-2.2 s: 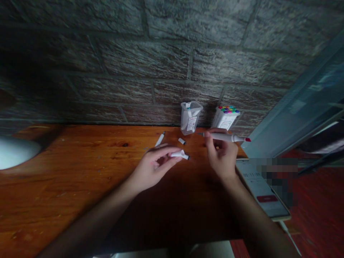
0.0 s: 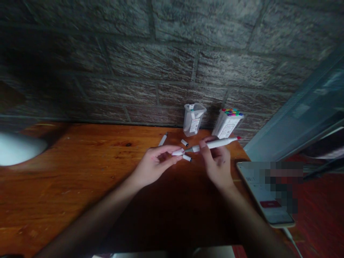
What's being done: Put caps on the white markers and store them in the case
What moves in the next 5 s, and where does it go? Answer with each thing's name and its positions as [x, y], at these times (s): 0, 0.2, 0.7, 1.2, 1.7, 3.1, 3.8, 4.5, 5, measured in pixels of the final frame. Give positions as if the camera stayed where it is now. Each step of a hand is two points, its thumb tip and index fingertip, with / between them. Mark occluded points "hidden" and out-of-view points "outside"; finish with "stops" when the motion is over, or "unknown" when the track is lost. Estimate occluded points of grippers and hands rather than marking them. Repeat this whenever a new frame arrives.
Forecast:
white marker with red tip: [213, 145] [202, 145] [201, 150] [198, 146] [205, 149] [206, 152] [186, 161] [184, 169] [192, 152]
white marker cap with pink end: [178, 152] [176, 153] [178, 156] [181, 151] [185, 156] [191, 164] [166, 167] [163, 174] hidden
left hand: [181, 159]/[182, 151] [181, 160]/[183, 153] [182, 160]/[180, 154] [179, 159]/[185, 146] [183, 162]/[184, 157] [188, 163]/[190, 162] [154, 138]/[164, 157] [151, 140]/[162, 164] [178, 154]/[176, 166]
right hand: [199, 143]/[199, 144] [188, 149]/[188, 150] [195, 144]/[192, 157] [194, 140]/[193, 150] [197, 141]/[201, 155] [206, 136]/[200, 152] [187, 147]/[190, 163] [183, 155]/[190, 168] [186, 146]/[191, 164]

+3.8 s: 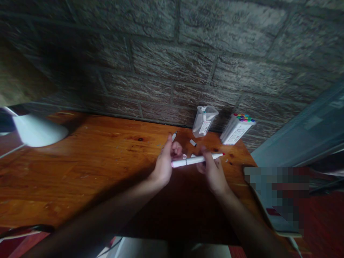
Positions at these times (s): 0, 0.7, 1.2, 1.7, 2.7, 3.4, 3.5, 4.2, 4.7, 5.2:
white marker with red tip: [198, 160] [196, 167] [204, 152] [184, 130] [189, 146] [190, 154] [191, 154] [201, 168] [200, 158] [197, 147]
white marker cap with pink end: [178, 163] [175, 170] hidden hidden [174, 147] [175, 154] [175, 153] [185, 168] [185, 160] [179, 149]
white marker cap with pink end: [184, 156] [184, 156] [184, 156] [184, 156] [210, 146] [206, 154] [206, 155] [215, 168] [214, 157] [214, 145]
left hand: [170, 135]/[177, 154] [167, 136]/[175, 161] [192, 152]/[188, 163] [178, 136]/[178, 143] [183, 150]/[185, 146] [183, 159]/[187, 152] [182, 158]/[188, 151] [194, 174]/[199, 167] [195, 164]/[196, 158] [190, 149]/[189, 147]
right hand: [200, 147]/[201, 162] [195, 154]/[200, 167] [200, 146]/[202, 163] [183, 158]/[184, 158] [211, 148]/[204, 141] [201, 159]/[198, 150] [202, 161]/[198, 153] [224, 136]/[214, 151] [222, 136]/[212, 149] [219, 138]/[215, 148]

